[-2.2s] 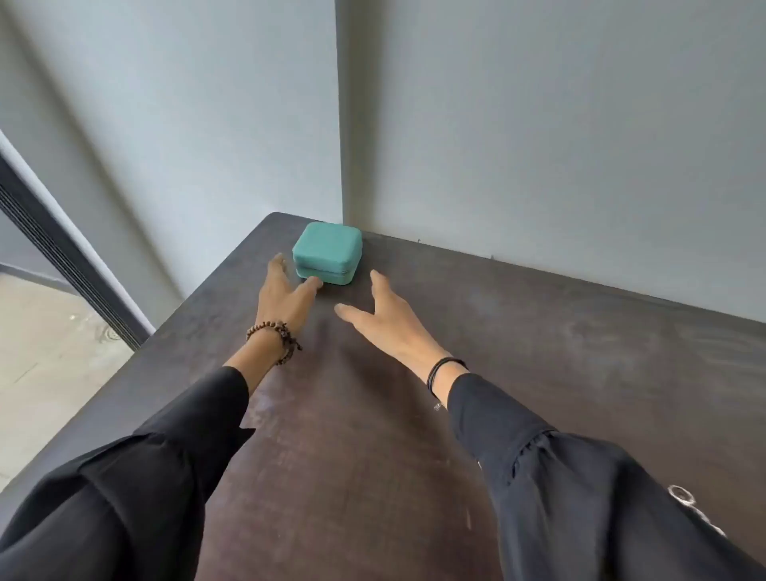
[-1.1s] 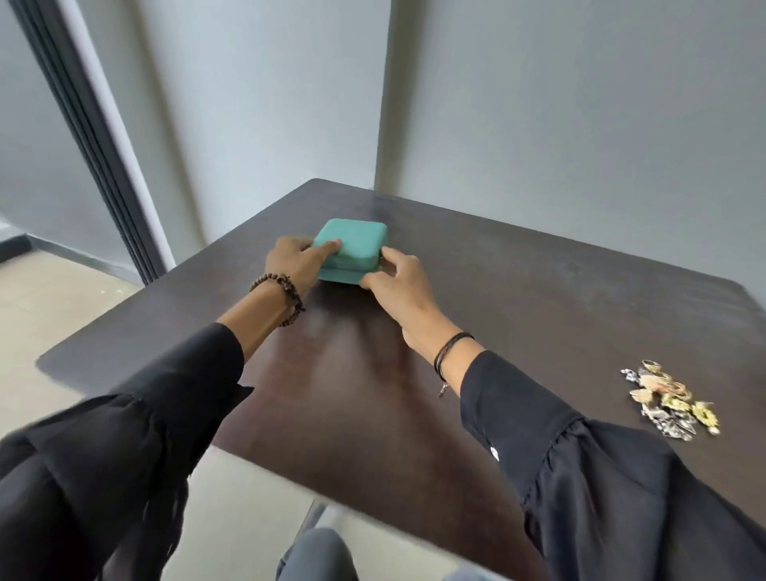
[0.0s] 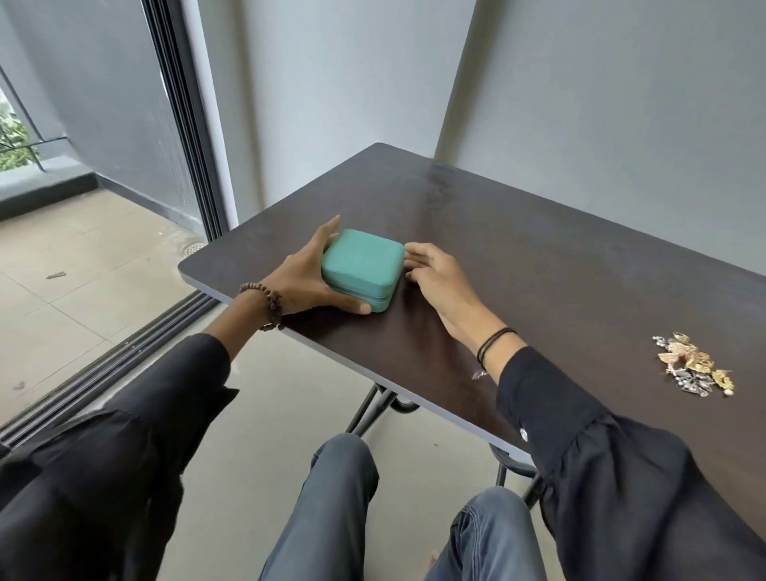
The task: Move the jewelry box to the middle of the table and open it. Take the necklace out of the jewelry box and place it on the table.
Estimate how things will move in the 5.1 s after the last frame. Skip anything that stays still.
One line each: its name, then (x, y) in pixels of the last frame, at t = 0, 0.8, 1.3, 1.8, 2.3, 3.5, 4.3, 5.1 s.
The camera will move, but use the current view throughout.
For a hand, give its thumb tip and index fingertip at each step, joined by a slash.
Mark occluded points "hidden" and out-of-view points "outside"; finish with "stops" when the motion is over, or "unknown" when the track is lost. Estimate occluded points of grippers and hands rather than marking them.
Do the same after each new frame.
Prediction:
teal jewelry box: (363, 268) (362, 248) (363, 260) (351, 255) (346, 262) (364, 266) (359, 263) (358, 263)
left hand: (373, 310)/(341, 221) (356, 255)/(358, 251) (367, 281)/(348, 228) (367, 283)/(340, 219) (361, 287)/(324, 204) (367, 307)/(305, 194) (331, 217)/(320, 258) (335, 219)/(336, 237)
right hand: (417, 279)/(401, 254) (401, 270)/(395, 260) (414, 272)/(414, 269) (372, 292)/(364, 286) (333, 269)/(332, 266) (353, 227)/(372, 221) (388, 275)/(390, 266) (370, 245)/(380, 258)

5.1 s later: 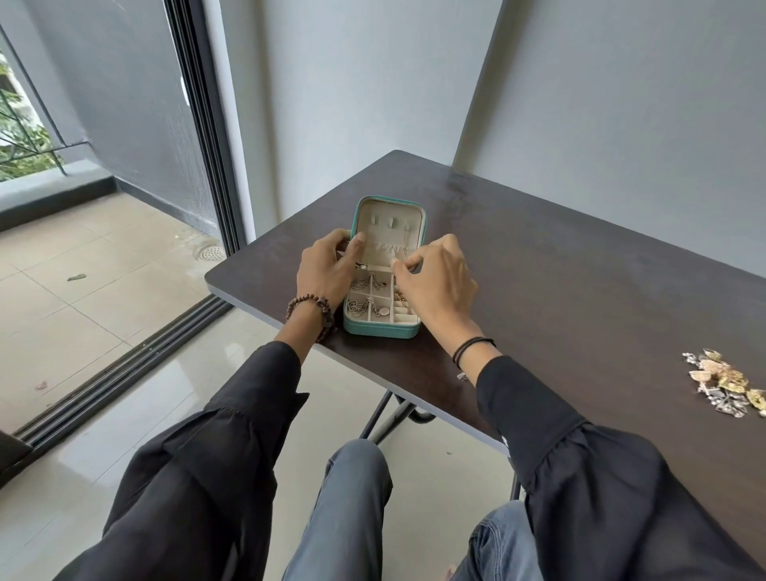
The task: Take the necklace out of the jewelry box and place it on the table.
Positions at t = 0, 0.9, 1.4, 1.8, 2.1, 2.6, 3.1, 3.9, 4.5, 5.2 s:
thin gold pendant necklace: hidden (400, 284) (399, 285) (399, 285) (400, 283) (403, 267) (471, 300) (590, 388) (611, 389) (623, 396)
left hand: (361, 232)/(360, 248) (362, 231)/(362, 243) (361, 232)/(361, 241) (363, 231)/(363, 241) (362, 231)/(364, 242) (363, 235)/(362, 240) (425, 236)/(443, 233) (637, 334)/(619, 335) (659, 314)/(626, 333) (675, 305)/(663, 301)
right hand: (395, 257)/(404, 270) (424, 243)/(418, 246) (398, 252)/(400, 269) (411, 250)/(403, 252) (406, 243)/(404, 254) (415, 219)/(408, 221) (471, 227)/(465, 239) (632, 303)/(618, 308) (652, 325)/(619, 319) (638, 324)/(630, 317)

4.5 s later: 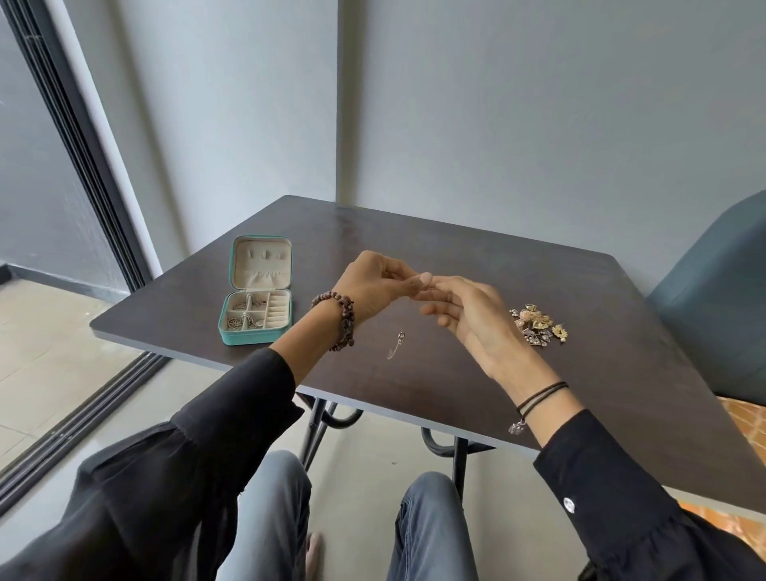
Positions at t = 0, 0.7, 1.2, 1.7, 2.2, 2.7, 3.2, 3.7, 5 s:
thin gold pendant necklace: (400, 329) (398, 329) (410, 322) (468, 324) (471, 311) (463, 309) stops
left hand: (430, 273)/(420, 292) (433, 264)/(433, 264) (435, 267)/(427, 274) (477, 238)/(468, 254) (470, 257)/(467, 263) (461, 266)/(461, 264) (436, 269)/(442, 267) (335, 286)/(342, 283) (234, 298)/(243, 292)
right hand: (438, 284)/(420, 285) (421, 283)/(419, 281) (456, 253)/(446, 264) (487, 229)/(471, 243) (483, 255)/(479, 261) (471, 264)/(468, 270) (450, 267)/(451, 269) (349, 284)/(349, 285) (255, 298)/(244, 296)

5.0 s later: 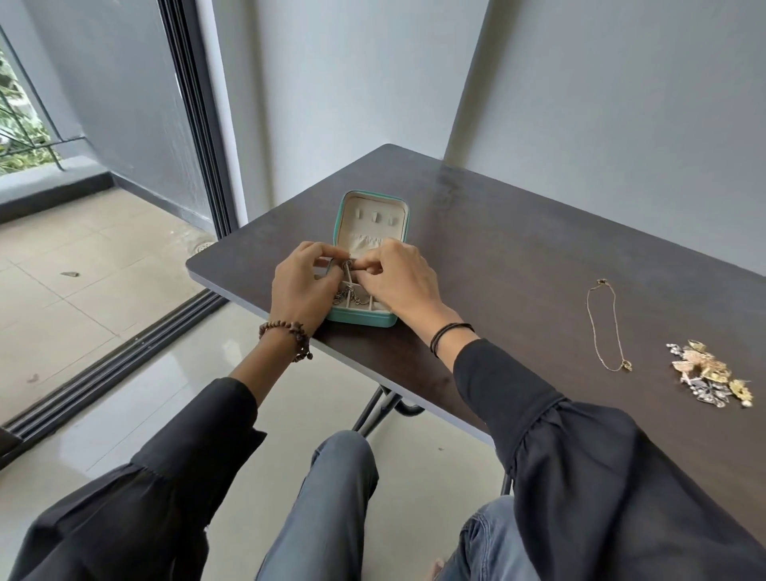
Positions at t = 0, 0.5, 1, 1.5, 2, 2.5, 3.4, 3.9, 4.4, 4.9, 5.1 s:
silver necklace with small pendant: (356, 273) (361, 272) (415, 220) (595, 324) (681, 377) (712, 369) (695, 387) (587, 310) (561, 313) (584, 336) (584, 336)
left hand: (338, 264)/(348, 258) (340, 262)/(347, 267) (403, 220)/(413, 224) (503, 196)/(493, 215) (624, 210)/(609, 228) (597, 258)/(560, 287) (651, 247)/(637, 256) (562, 262)/(568, 249) (522, 268)/(537, 257) (463, 274)/(478, 258) (415, 284)/(427, 273)
right hand: (361, 268)/(348, 263) (373, 255)/(373, 260) (412, 182)/(411, 188) (568, 181)/(568, 195) (620, 248)/(618, 241) (662, 223)/(653, 259) (644, 246)/(609, 271) (581, 251)/(582, 261) (569, 270)/(555, 259) (495, 269)/(494, 266) (445, 280)/(443, 278)

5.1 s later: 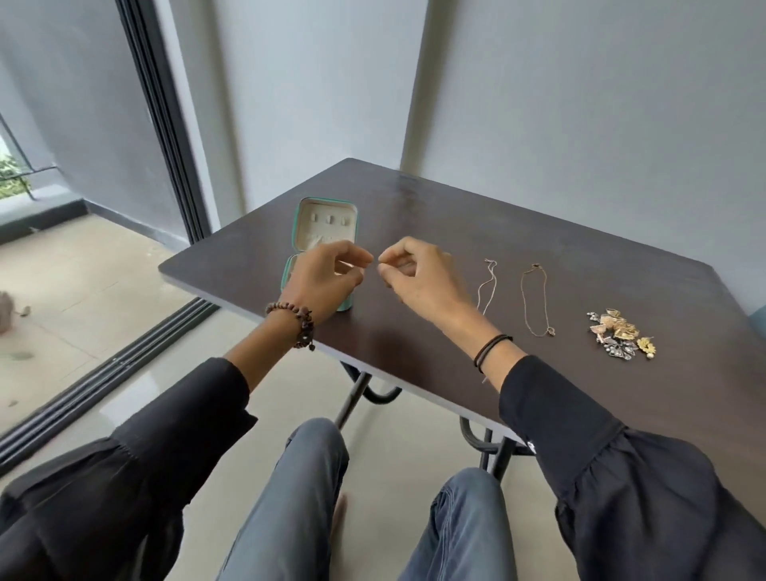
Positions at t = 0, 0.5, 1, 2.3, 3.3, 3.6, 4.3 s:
silver necklace with oval pendant: (301, 287) (301, 287) (299, 284) (367, 221) (463, 288) (446, 272) (428, 267)
left hand: (359, 271)/(369, 261) (283, 278)/(284, 268) (286, 278)/(287, 267) (355, 235)/(355, 248) (458, 148)/(448, 168) (450, 152)/(443, 171) (440, 188)/(435, 200)
right hand: (384, 266)/(383, 264) (326, 285)/(324, 285) (317, 282)/(303, 279) (390, 196)/(388, 200) (468, 175)/(480, 193) (468, 166)/(464, 177) (456, 199)/(457, 207)

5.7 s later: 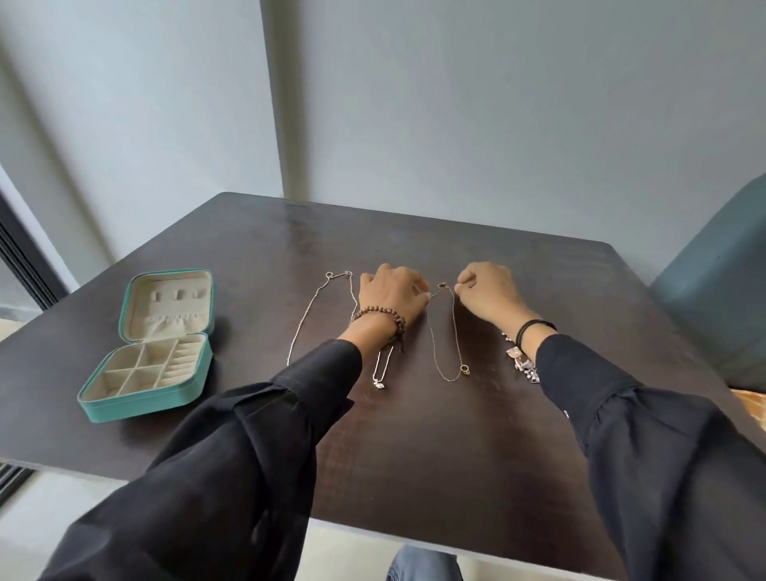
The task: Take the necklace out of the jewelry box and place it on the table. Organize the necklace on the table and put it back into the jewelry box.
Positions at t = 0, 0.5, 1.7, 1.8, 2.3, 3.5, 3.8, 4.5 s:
thin gold pendant necklace: (446, 333) (447, 334) (471, 384) (474, 388) (501, 342) (490, 359) (474, 363) (472, 366)
left hand: (427, 288)/(428, 286) (418, 294)/(420, 293) (474, 298)/(463, 311) (476, 290)/(465, 303) (473, 356)/(465, 359) (473, 438)/(461, 425) (476, 434)/(470, 431) (478, 429)/(454, 436)
right hand: (463, 285)/(458, 289) (455, 287)/(446, 290) (470, 309)/(458, 299) (475, 299)/(464, 293) (523, 213)/(523, 222) (503, 248)/(503, 248) (476, 265)/(471, 268) (461, 295)/(459, 295)

